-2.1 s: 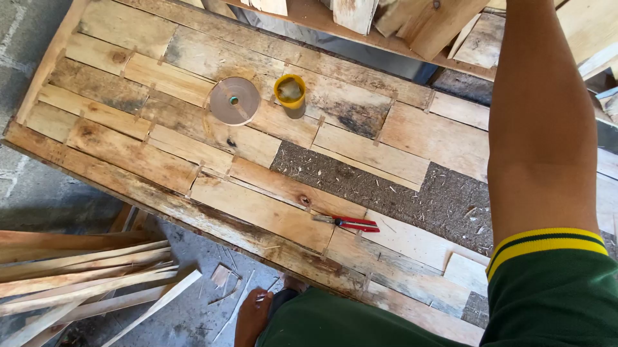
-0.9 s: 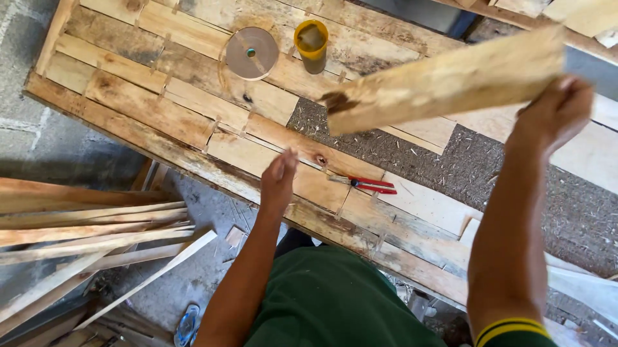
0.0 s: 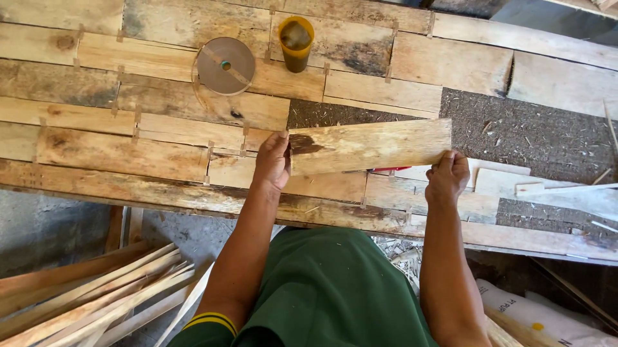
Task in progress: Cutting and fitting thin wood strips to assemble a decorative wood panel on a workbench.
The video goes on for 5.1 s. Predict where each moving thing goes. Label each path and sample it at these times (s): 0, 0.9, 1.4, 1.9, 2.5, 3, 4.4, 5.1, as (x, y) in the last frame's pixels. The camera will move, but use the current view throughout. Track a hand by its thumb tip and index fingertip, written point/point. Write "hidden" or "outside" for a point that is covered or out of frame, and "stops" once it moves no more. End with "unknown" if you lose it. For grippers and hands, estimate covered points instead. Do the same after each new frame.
wide wood veneer strip with a dark-stained end: (370, 147) (371, 144) (319, 118) (319, 133) (353, 128) (353, 128) (348, 128) (346, 127)
left hand: (286, 133)/(291, 136) (348, 156)/(357, 146) (305, 133)/(304, 136) (306, 145)/(302, 142) (282, 149)/(281, 146) (308, 163)/(295, 142) stops
right hand: (452, 150)/(447, 154) (432, 80)/(426, 81) (431, 142)/(424, 132) (398, 152)/(395, 149) (415, 148)/(419, 143) (414, 145)/(418, 142) (411, 143)/(413, 141) (407, 144)/(410, 141)

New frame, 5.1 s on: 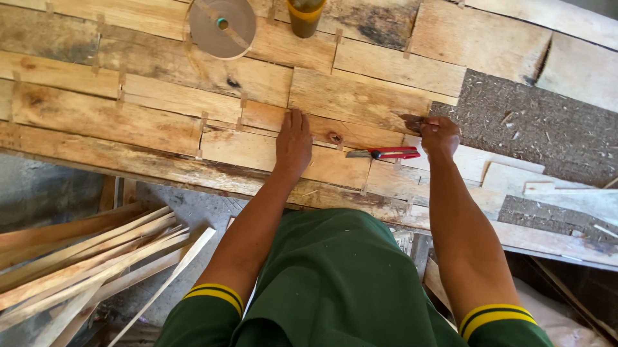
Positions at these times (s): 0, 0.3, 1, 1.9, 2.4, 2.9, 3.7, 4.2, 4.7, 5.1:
red utility knife: (386, 152) (386, 152) (386, 152) (386, 152) (386, 152) (382, 156) (448, 187) (458, 204) (439, 149) (424, 132)
left hand: (315, 137)/(302, 113) (313, 136)/(303, 112) (314, 138)/(307, 113) (314, 137)/(306, 112) (313, 136)/(306, 112) (317, 132)/(308, 110) (366, 135)/(367, 118) (389, 132)/(410, 115) (397, 132)/(410, 120) (396, 134)/(409, 123)
right hand: (423, 126)/(427, 123) (423, 128)/(426, 124) (428, 127)/(424, 123) (424, 126)/(424, 119) (430, 126)/(433, 118) (380, 167)/(379, 150) (435, 189)/(447, 174) (464, 199)/(456, 188) (426, 153)/(437, 141) (417, 140)/(426, 128)

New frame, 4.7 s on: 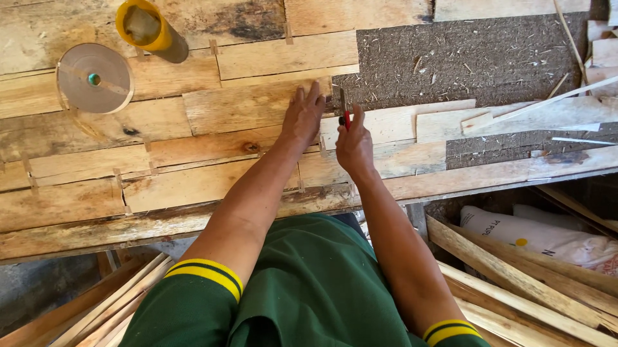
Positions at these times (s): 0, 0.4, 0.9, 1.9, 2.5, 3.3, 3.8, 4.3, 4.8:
wide wood veneer strip with a dark-stained end: (257, 104) (256, 107) (257, 106) (254, 107) (251, 110) (257, 104) (315, 74) (333, 65) (328, 72)
red utility knife: (346, 118) (332, 104) (333, 105) (332, 120) (339, 130) (344, 96) (408, 70) (425, 65) (406, 73)
left hand: (312, 112)/(321, 95) (312, 114)/(322, 98) (306, 119)/(323, 97) (305, 120)/(321, 95) (298, 119)/(316, 96) (198, 119)/(172, 114) (252, 82)/(226, 75) (304, 67)/(274, 55) (385, 81)/(398, 60)
right hand: (342, 125)/(349, 108) (334, 113)/(338, 98) (334, 111)/(336, 97) (333, 126)/(332, 111) (337, 134)/(349, 115) (333, 101)/(337, 94) (393, 69)/(400, 71) (417, 67)/(418, 63) (413, 77)/(417, 61)

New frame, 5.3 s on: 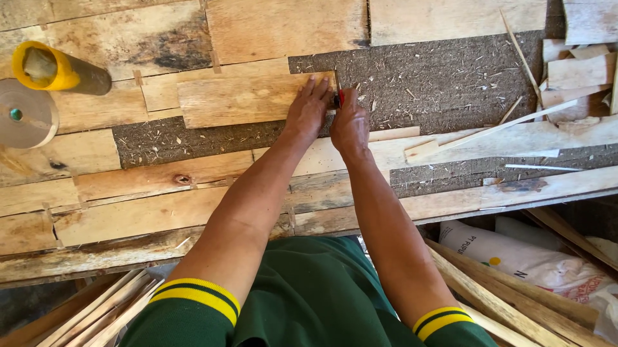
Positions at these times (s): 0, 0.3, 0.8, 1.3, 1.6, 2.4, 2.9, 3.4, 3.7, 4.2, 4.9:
red utility knife: (340, 98) (338, 99) (333, 94) (328, 106) (330, 112) (330, 93) (330, 93) (329, 94) (329, 94) (329, 107) (333, 117)
right hand: (342, 108)/(345, 96) (343, 110)/(344, 99) (339, 109)/(337, 95) (333, 114)/(332, 105) (335, 121)/(333, 111) (338, 103)/(337, 92) (334, 102)/(332, 90) (334, 104)/(333, 94) (334, 102)/(332, 92) (334, 110)/(330, 102) (335, 123)/(335, 110)

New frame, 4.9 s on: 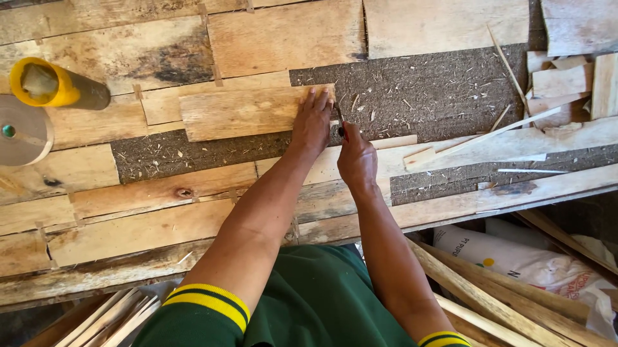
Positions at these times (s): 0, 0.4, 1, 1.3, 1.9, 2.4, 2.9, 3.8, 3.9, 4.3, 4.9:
wide wood veneer strip with a dark-stained end: (258, 112) (257, 110) (254, 112) (255, 117) (257, 112) (256, 113) (257, 111) (273, 113) (276, 112) (264, 127) (215, 149)
red utility knife: (344, 131) (343, 127) (340, 139) (342, 153) (344, 136) (345, 144) (351, 138) (359, 99) (357, 98) (350, 104) (298, 124)
left hand: (320, 124)/(329, 100) (323, 121)/(330, 96) (325, 116)/(327, 98) (326, 122)/(327, 101) (327, 120)/(329, 98) (322, 122)/(327, 99) (321, 124)/(328, 101) (207, 141)/(194, 128) (208, 139)/(196, 127) (186, 151)/(187, 144) (138, 173)/(140, 169)
right hand: (346, 137)/(346, 124) (346, 135)/(346, 124) (343, 154)/(343, 138) (346, 163)/(343, 145) (346, 145)/(346, 131) (351, 153)/(349, 146) (356, 149)/(356, 138) (351, 106)/(359, 105) (350, 106)/(358, 107) (337, 117)/(343, 114) (286, 136)/(293, 131)

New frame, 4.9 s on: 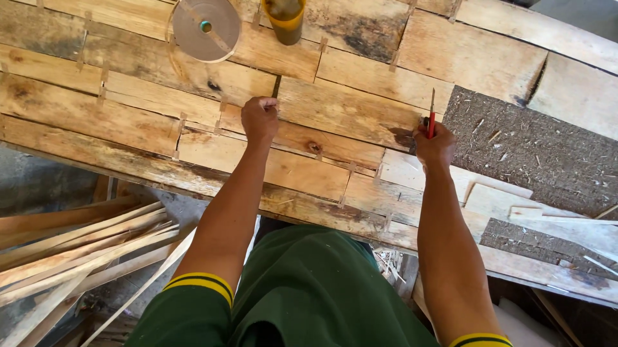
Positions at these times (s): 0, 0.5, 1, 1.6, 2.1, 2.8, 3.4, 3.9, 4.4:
wide wood veneer strip with a dark-stained end: (350, 114) (345, 113) (343, 113) (344, 113) (346, 114) (345, 113) (344, 113) (345, 113) (337, 109)
red utility knife: (431, 124) (425, 126) (425, 126) (426, 126) (428, 127) (428, 125) (426, 126) (427, 125) (401, 102)
left hand: (273, 105)/(275, 102) (272, 104)/(272, 101) (269, 106)/(271, 102) (271, 106)/(270, 100) (273, 106)/(272, 102) (270, 106)/(272, 92) (271, 104)/(276, 88) (274, 103)/(285, 88) (278, 108)/(284, 90)
right hand: (415, 130)/(421, 129) (410, 133)/(414, 131) (408, 135)/(413, 132) (408, 134)/(413, 131) (410, 134)/(415, 132) (409, 134)/(415, 130) (409, 133)/(413, 130) (409, 134)/(414, 132) (393, 107)/(401, 101)

